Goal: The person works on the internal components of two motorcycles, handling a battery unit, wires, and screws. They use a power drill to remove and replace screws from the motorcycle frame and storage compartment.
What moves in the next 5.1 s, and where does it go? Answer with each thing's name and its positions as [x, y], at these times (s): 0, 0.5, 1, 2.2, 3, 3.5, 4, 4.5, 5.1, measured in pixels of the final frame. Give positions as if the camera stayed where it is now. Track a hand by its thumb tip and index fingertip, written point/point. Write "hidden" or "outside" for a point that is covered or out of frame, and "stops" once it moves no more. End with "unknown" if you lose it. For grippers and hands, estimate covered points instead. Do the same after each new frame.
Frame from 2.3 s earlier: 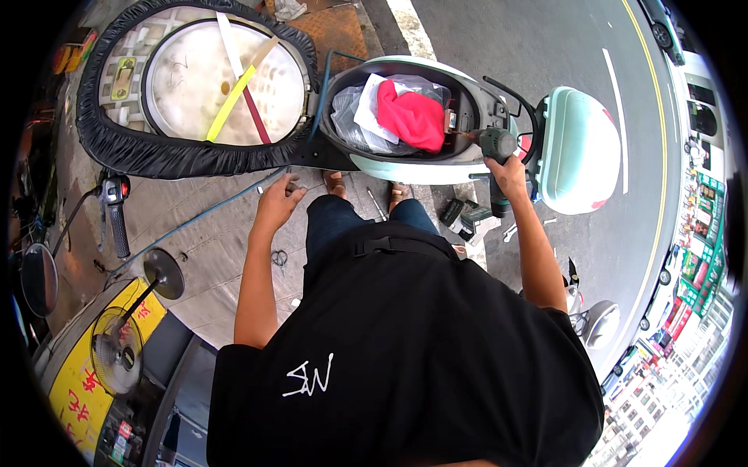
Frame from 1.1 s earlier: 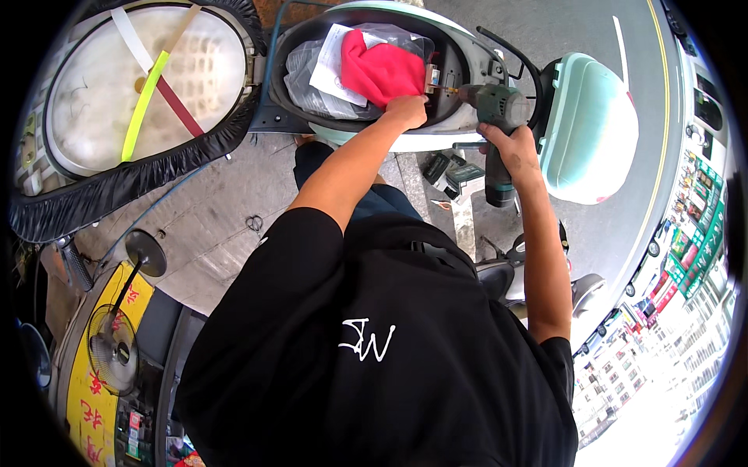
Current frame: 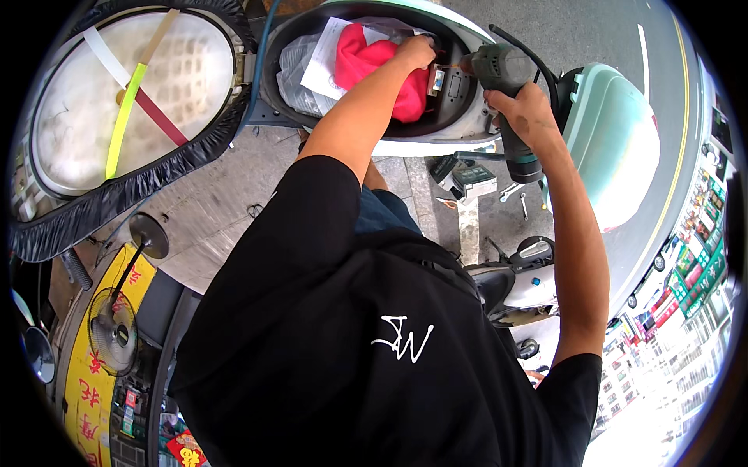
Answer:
green cordless drill: [504, 72] [506, 130] [310, 159] hidden hidden hidden hidden hidden hidden
blue air hose: [258, 64] [258, 64] [258, 64] [258, 64] [261, 146] hidden hidden hidden hidden
left hand: [432, 55]/[432, 50] [417, 54]/[416, 51] [276, 142]/[302, 136] [234, 133]/[247, 121] [164, 333]/[171, 321] unknown
right hand: [490, 96]/[503, 104] [491, 156]/[501, 142] [320, 184]/[316, 152] [353, 185]/[357, 177] outside unknown

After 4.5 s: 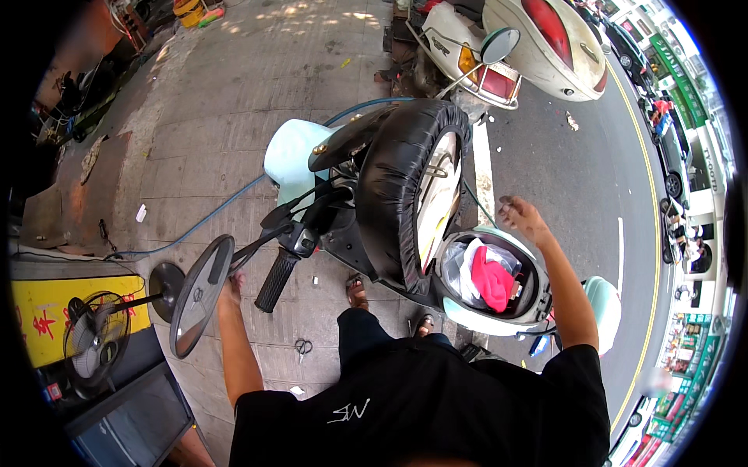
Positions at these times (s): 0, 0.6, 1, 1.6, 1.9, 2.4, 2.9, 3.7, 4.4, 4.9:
black scooter seat: [415, 193] [415, 193] [415, 193] [451, 211] [459, 227] [459, 224] [448, 242] [396, 295] [258, 265] [308, 286]
storage bucket with red cloth: [491, 276] [491, 276] [491, 276] [493, 281] [504, 280] [504, 287] [483, 273] [399, 312] [296, 288] hidden
left hand: [224, 261]/[232, 261] [363, 267]/[362, 258] [309, 208]/[296, 185] [433, 219]/[396, 171] [452, 262]/[388, 202] [496, 263]/[454, 197] [510, 308]/[474, 262] [434, 335]/[423, 313] [282, 297]/[258, 279] [350, 335]/[336, 316]
right hand: [507, 207]/[503, 201] [485, 327]/[483, 329] [540, 310]/[547, 313] [541, 308]/[544, 308] [556, 302]/[559, 303] [554, 307]/[554, 308] [542, 274]/[543, 276] [455, 301]/[457, 297] [344, 286]/[343, 297] [364, 288]/[350, 297]

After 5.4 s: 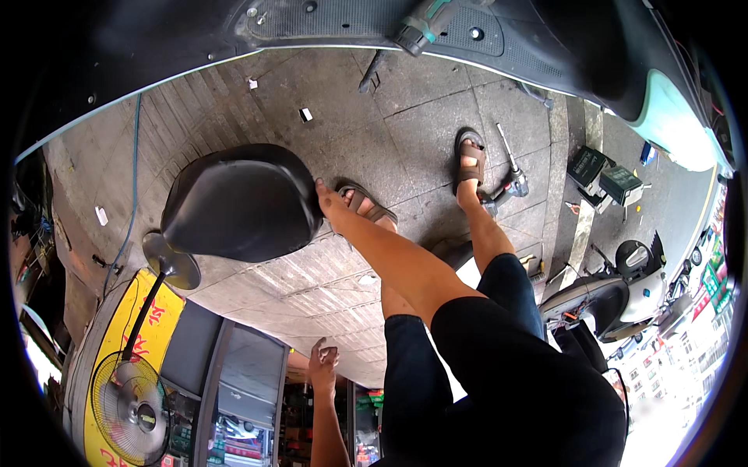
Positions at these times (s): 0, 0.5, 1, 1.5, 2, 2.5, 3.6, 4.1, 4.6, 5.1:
black scooter seat: [243, 204] [226, 199] stops
left hand: [334, 349]/[325, 339] [402, 291]/[390, 272] [467, 116]/[446, 102] [472, 140]/[458, 132] [482, 220]/[471, 212] [466, 208]/[454, 206] unknown
right hand: [315, 180]/[318, 186] [504, 155]/[504, 158] [542, 218]/[534, 220] [511, 229]/[505, 234] [488, 209]/[484, 213] [484, 183]/[489, 190] unknown

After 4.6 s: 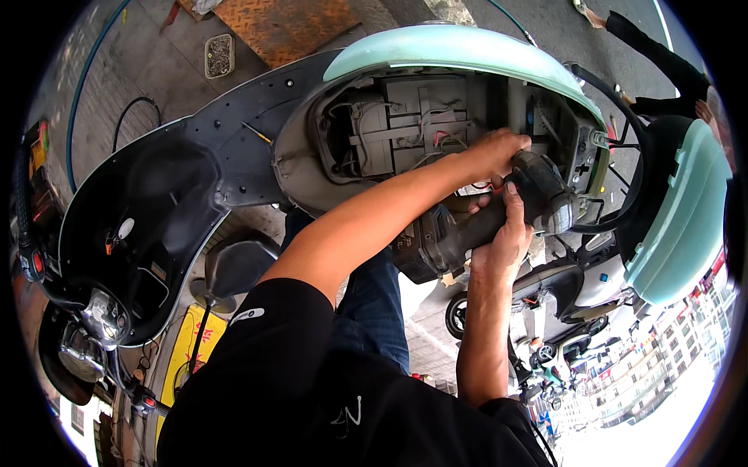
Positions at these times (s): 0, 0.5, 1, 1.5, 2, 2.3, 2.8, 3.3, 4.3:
dark blue impact wrench with extension: [540, 193] [543, 192] [533, 210] [541, 198] [539, 209] [541, 223] [468, 267] [333, 281] [273, 219]
left hand: [519, 166]/[520, 154] [519, 171]/[521, 158] [506, 181]/[512, 176] [511, 174]/[516, 167] [510, 178]/[517, 174] [516, 186]/[525, 179] [410, 247]/[433, 223] [328, 305]/[309, 267] [286, 224]/[267, 229]
right hand: [513, 187]/[504, 179] [511, 186]/[504, 180] [507, 194]/[497, 185] [509, 186]/[500, 182] [508, 202]/[500, 196] [508, 222]/[501, 208] [447, 305]/[440, 269] [351, 287]/[326, 263] [456, 111]/[464, 105]

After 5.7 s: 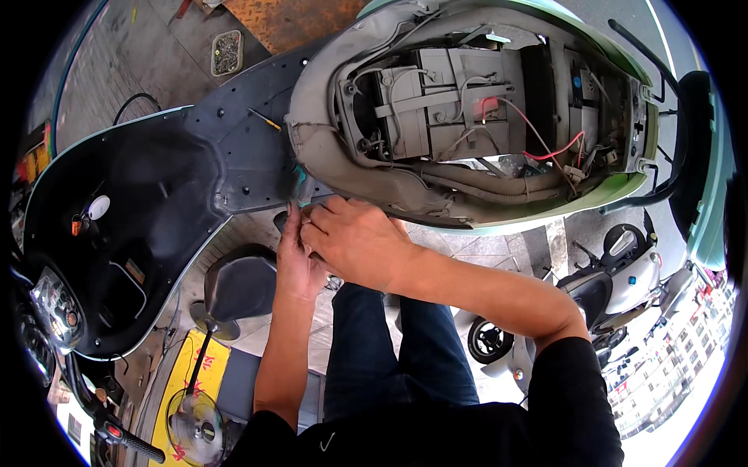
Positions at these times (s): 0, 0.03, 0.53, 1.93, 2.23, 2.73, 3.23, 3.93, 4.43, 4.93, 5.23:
left hand: [293, 205]/[317, 201] [292, 207]/[314, 205] [260, 155]/[259, 156] [344, 248]/[349, 240] [292, 280]/[299, 274] [278, 286]/[285, 279] [288, 280]/[296, 274] [303, 279]/[312, 271] [307, 285]/[315, 275] [317, 285]/[325, 274] [318, 284]/[324, 273]
right hand: [327, 252]/[326, 232] [329, 257]/[328, 236] [430, 216]/[438, 205] [456, 104]/[458, 97] [438, 74]/[446, 64] [436, 73]/[441, 60] [440, 75]/[445, 60] [403, 153]/[412, 154] [402, 141]/[405, 154] [408, 141]/[409, 151] [403, 134]/[404, 146]

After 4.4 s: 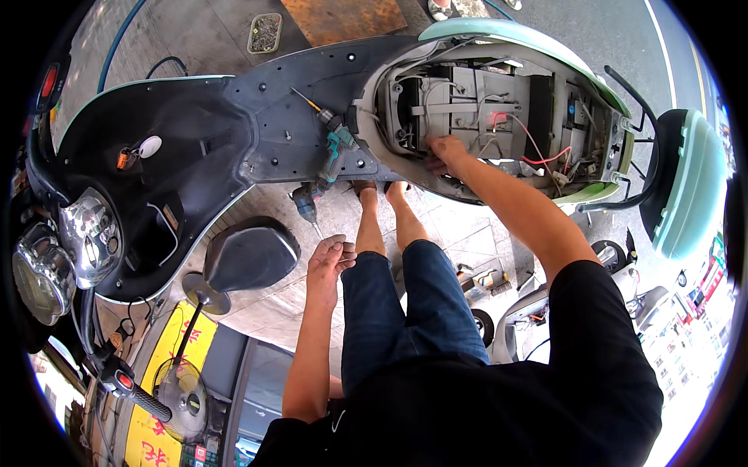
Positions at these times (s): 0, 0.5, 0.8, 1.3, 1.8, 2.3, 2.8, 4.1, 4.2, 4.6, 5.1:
green cordless drill: [339, 140] [339, 140] [339, 140] [339, 140] [339, 143] [328, 138] [324, 162] [537, 127] [539, 126] [534, 122] [528, 115]
left hand: [338, 245]/[345, 238] [349, 245]/[355, 237] [348, 245]/[353, 238] [354, 221]/[360, 215] [334, 135]/[322, 140] [338, 136]/[322, 136] [318, 149]/[315, 146] [484, 140]/[475, 113] [487, 136]/[477, 111] [487, 130]/[478, 107] [480, 144]/[474, 112]
right hand: [427, 139]/[427, 150] [431, 139]/[429, 148] [428, 133]/[427, 143] [423, 135]/[422, 146] [427, 145]/[427, 154] [421, 158]/[426, 163] [426, 187]/[437, 157] [516, 146]/[519, 146] [515, 148]/[517, 151] [512, 145]/[516, 147] [506, 137]/[513, 140]

